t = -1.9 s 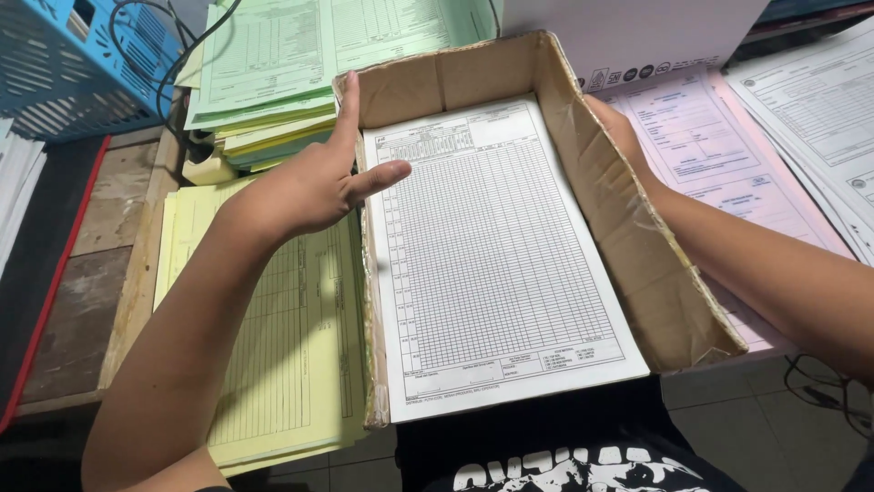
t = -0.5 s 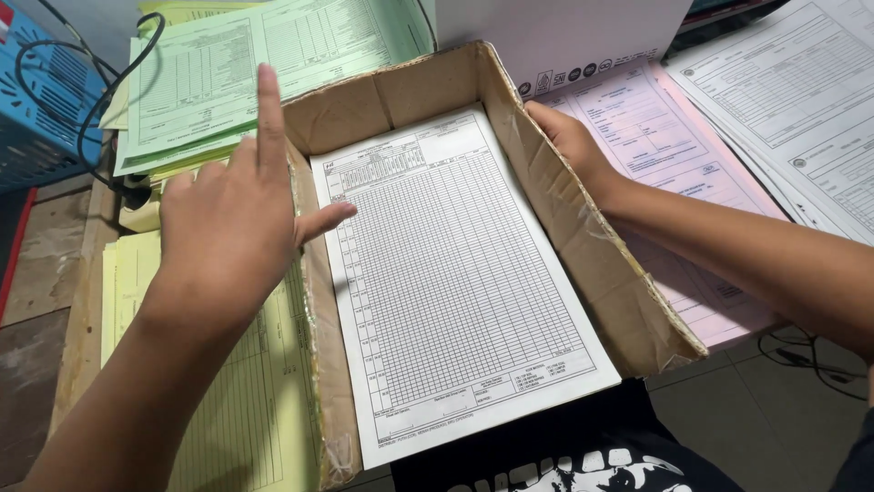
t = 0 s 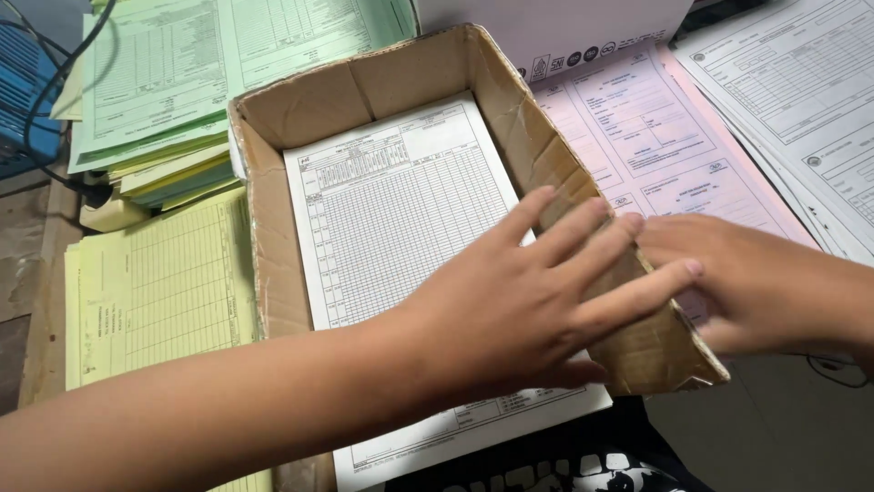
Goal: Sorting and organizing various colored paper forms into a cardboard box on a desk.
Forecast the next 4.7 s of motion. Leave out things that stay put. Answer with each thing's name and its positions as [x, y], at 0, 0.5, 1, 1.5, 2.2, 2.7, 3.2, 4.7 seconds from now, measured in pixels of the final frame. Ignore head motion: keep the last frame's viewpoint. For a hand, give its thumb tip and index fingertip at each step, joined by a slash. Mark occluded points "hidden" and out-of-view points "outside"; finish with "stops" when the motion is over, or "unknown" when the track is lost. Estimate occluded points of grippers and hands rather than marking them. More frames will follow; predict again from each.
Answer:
pink four-panel form: [655, 178] [678, 188] [674, 179] [678, 189] [680, 187] [688, 192] [707, 191] [394, 242]
left hand: [604, 380]/[691, 262] [727, 287]/[683, 270] [635, 260]/[641, 263] [592, 302]/[602, 287] [642, 310]/[633, 282] [650, 246]/[657, 252] [639, 242]/[657, 221] [398, 487]/[381, 463]
right hand: [642, 353]/[599, 275] [699, 344]/[675, 289] [719, 309]/[685, 270] [701, 372]/[669, 300] [709, 349]/[677, 275] [722, 332]/[703, 260] [758, 310]/[700, 256] [529, 382]/[479, 350]

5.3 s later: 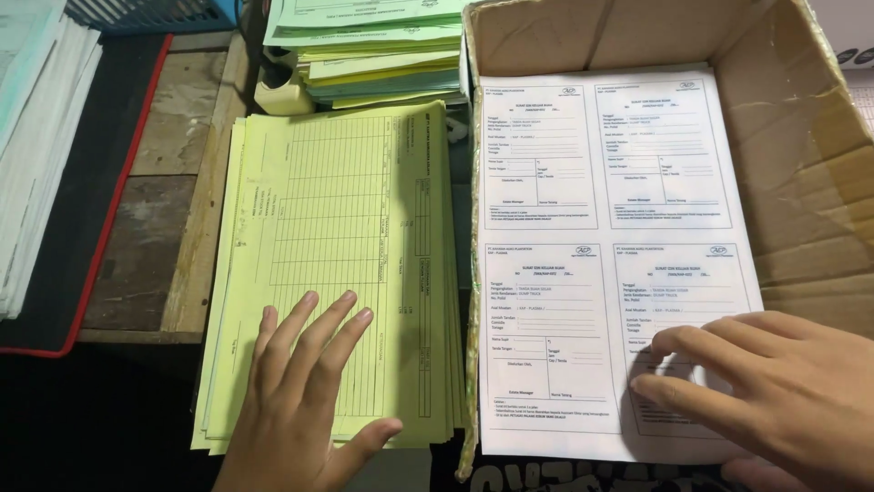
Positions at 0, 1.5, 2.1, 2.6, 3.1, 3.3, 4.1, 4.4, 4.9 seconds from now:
pink four-panel form: [608, 260] [743, 381] hidden hidden hidden hidden hidden hidden hidden
yellow lined form: [335, 273] [524, 287] [639, 285] [623, 259] [626, 274] stops
bunch of yellow table forms: hidden [327, 328] [327, 328] [327, 328] [323, 297] [331, 288] [341, 273] stops
left hand: [407, 433]/[369, 320] [394, 488]/[442, 455] outside/[644, 489] [452, 477]/[427, 414] [326, 396]/[337, 370] [306, 386]/[328, 378] outside/[392, 370] outside/[414, 399] [539, 471]/[497, 400]
right hand: [742, 474]/[646, 382] [655, 247]/[599, 234] outside/[734, 354] outside/[679, 370] [625, 381]/[592, 302] [626, 367]/[585, 290] [657, 303]/[624, 217] [694, 404]/[628, 225] outside/[782, 357]

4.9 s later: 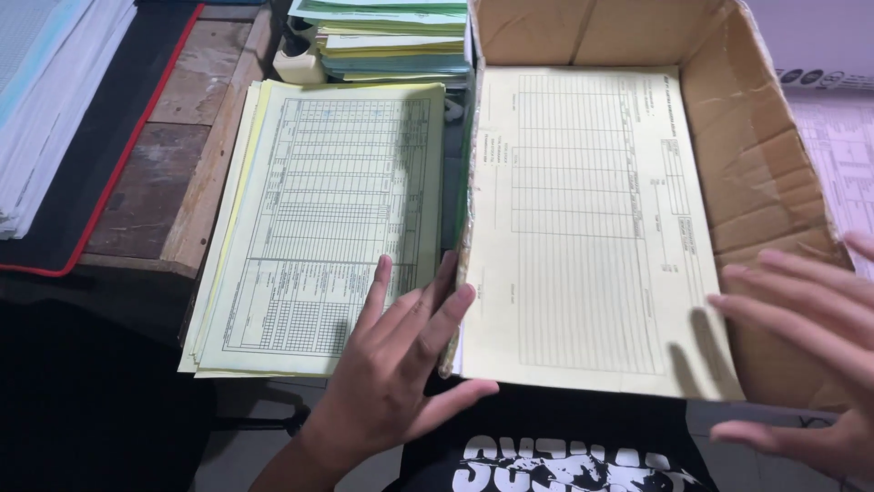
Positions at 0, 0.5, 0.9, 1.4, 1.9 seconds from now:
yellow lined form: [587, 225] [587, 225] [591, 221] [604, 190] [618, 169]
thick stack of mixed forms: hidden hidden [594, 243] [606, 243] [629, 224]
left hand: [499, 393]/[463, 297] [578, 420]/[595, 383] [576, 335]/[587, 342] [594, 348]/[590, 304] [628, 299]/[602, 284]
right hand: [713, 433]/[712, 299] [730, 428]/[730, 326] [675, 339]/[674, 350] [689, 345]/[727, 344] [706, 322]/[700, 310]

